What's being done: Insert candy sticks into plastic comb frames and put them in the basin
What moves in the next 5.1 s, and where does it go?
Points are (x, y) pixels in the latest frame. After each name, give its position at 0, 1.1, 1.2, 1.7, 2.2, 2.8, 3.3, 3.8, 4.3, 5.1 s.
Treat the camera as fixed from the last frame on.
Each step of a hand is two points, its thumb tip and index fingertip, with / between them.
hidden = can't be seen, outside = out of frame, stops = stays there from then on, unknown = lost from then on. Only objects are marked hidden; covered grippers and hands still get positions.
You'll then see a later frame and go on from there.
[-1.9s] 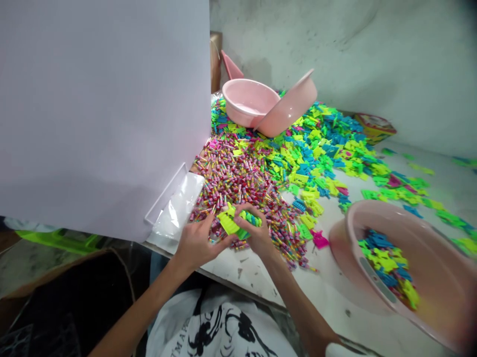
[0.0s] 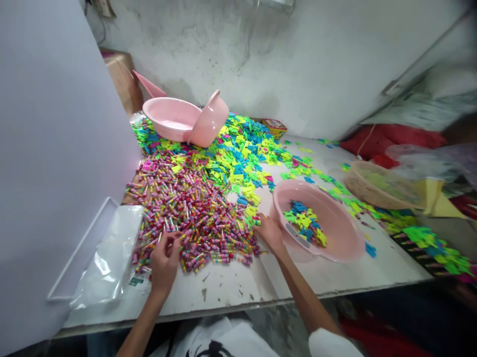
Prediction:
stack of yellow, green and blue comb frames: (256, 221) hidden hidden hidden (85, 277) (98, 272) (125, 267) (129, 261) (140, 263) (159, 277)
pink plastic comb frame: hidden hidden hidden hidden outside outside (52, 301) (69, 290) (84, 292) (108, 311)
handful of candy sticks: (173, 239) hidden hidden (46, 319) outside (1, 336) (50, 314) (56, 299) (66, 302) (88, 315)

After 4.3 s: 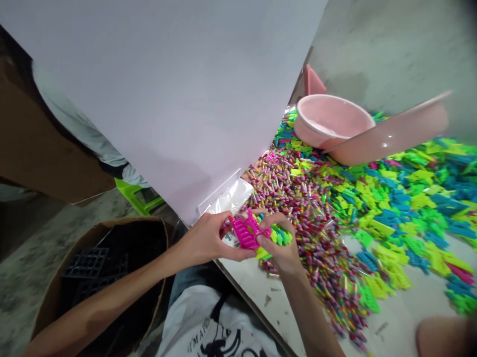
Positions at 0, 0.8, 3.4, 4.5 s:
stack of yellow, green and blue comb frames: (274, 240) (291, 267) (316, 232) (320, 237)
pink plastic comb frame: (248, 231) (261, 252) (296, 227) (290, 228)
handful of candy sticks: (227, 224) (237, 244) hidden hidden
left hand: (251, 255)/(228, 238) (265, 278)/(240, 262) (310, 248)/(290, 258) (296, 243)/(286, 255)
right hand: (254, 237)/(260, 230) (268, 260)/(274, 250) outside (309, 236)/(303, 244)

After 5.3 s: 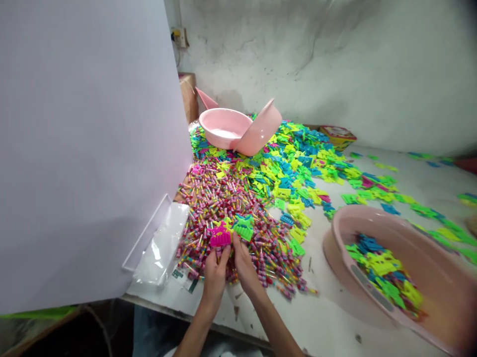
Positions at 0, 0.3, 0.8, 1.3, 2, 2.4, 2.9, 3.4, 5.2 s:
stack of yellow, green and blue comb frames: (240, 228) (255, 229) (241, 226) (243, 229) (253, 246) (268, 241) (328, 246) (361, 242) hidden
pink plastic comb frame: (220, 237) (222, 239) (229, 234) (227, 233) (245, 252) (269, 254) (324, 251) (362, 250) hidden
left hand: (229, 245)/(231, 241) (230, 247)/(230, 242) (232, 252)/(233, 242) (221, 252)/(224, 239) (239, 254)/(236, 240) (257, 255)/(254, 238) (250, 244)/(245, 236) (252, 242)/(247, 237) unknown
right hand: (230, 234)/(226, 237) (244, 230)/(235, 239) (236, 236)/(229, 234) (231, 237)/(227, 241) (233, 259)/(239, 269) (250, 256)/(250, 253) (306, 257)/(312, 265) (339, 251)/(337, 254) (246, 187)/(243, 184)

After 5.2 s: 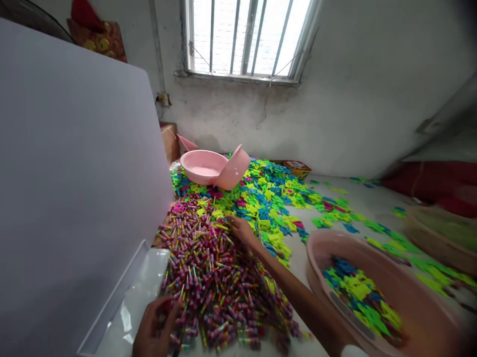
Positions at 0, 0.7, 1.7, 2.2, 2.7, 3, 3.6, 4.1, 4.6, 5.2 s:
bunch of yellow comb frames: (226, 220) (217, 253) (192, 276) (184, 285) (186, 299) (186, 296) (202, 295) (235, 220) (213, 234) (209, 276)
right hand: (226, 224)/(224, 221) (215, 247)/(211, 237) (185, 273)/(183, 266) (175, 279)/(177, 273) (178, 295)/(180, 289) (178, 291)/(181, 287) (195, 285)/(196, 286) (227, 222)/(225, 221) (210, 232)/(214, 232) (199, 270)/(204, 270)

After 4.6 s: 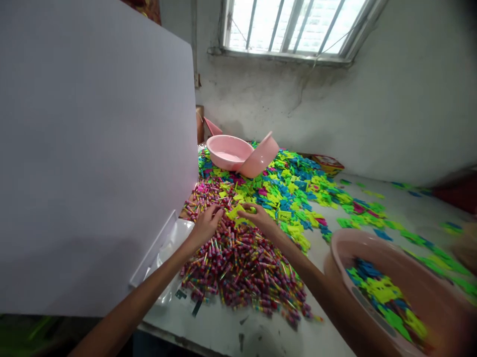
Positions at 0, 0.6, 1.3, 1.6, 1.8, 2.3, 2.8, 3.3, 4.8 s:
bunch of yellow comb frames: (240, 211) (240, 243) (236, 248) (235, 251) (233, 251) (234, 252) (233, 258) (232, 258) (240, 250)
left hand: (221, 210)/(224, 213) (238, 258)/(222, 235) (237, 261)/(219, 243) (234, 261)/(219, 244) (231, 261)/(218, 244) (232, 262)/(219, 247) (231, 267)/(220, 251) (229, 268)/(220, 254) (239, 257)/(228, 259)
right hand: (238, 209)/(241, 210) (233, 235)/(236, 238) (231, 243)/(237, 250) (230, 241)/(236, 249) (230, 244)/(235, 251) (227, 246)/(234, 253) (226, 252)/(236, 258) (226, 253)/(235, 259) (251, 240)/(239, 237)

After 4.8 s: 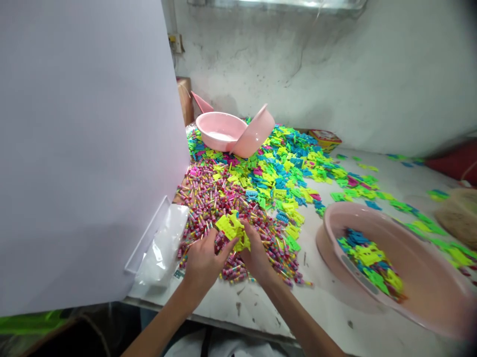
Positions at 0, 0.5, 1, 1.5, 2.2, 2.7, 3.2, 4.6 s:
bunch of yellow comb frames: (233, 231) (234, 235) (228, 245) (249, 229) hidden hidden (239, 236) hidden
pink plastic comb frame: hidden hidden hidden hidden hidden (230, 186) (227, 213) (224, 229)
left hand: (231, 238)/(221, 240) (232, 246)/(225, 249) (210, 248)/(216, 247) (187, 236)/(183, 226) (200, 234)/(204, 231) (198, 226)/(198, 226) (215, 223)/(212, 217) (219, 239)/(210, 232)
right hand: (242, 221)/(231, 219) (245, 223)/(235, 223) (235, 236)/(221, 222) (252, 215)/(241, 216) (231, 192)/(236, 191) (227, 182)/(229, 187) (227, 220)/(235, 205) (222, 233)/(230, 247)

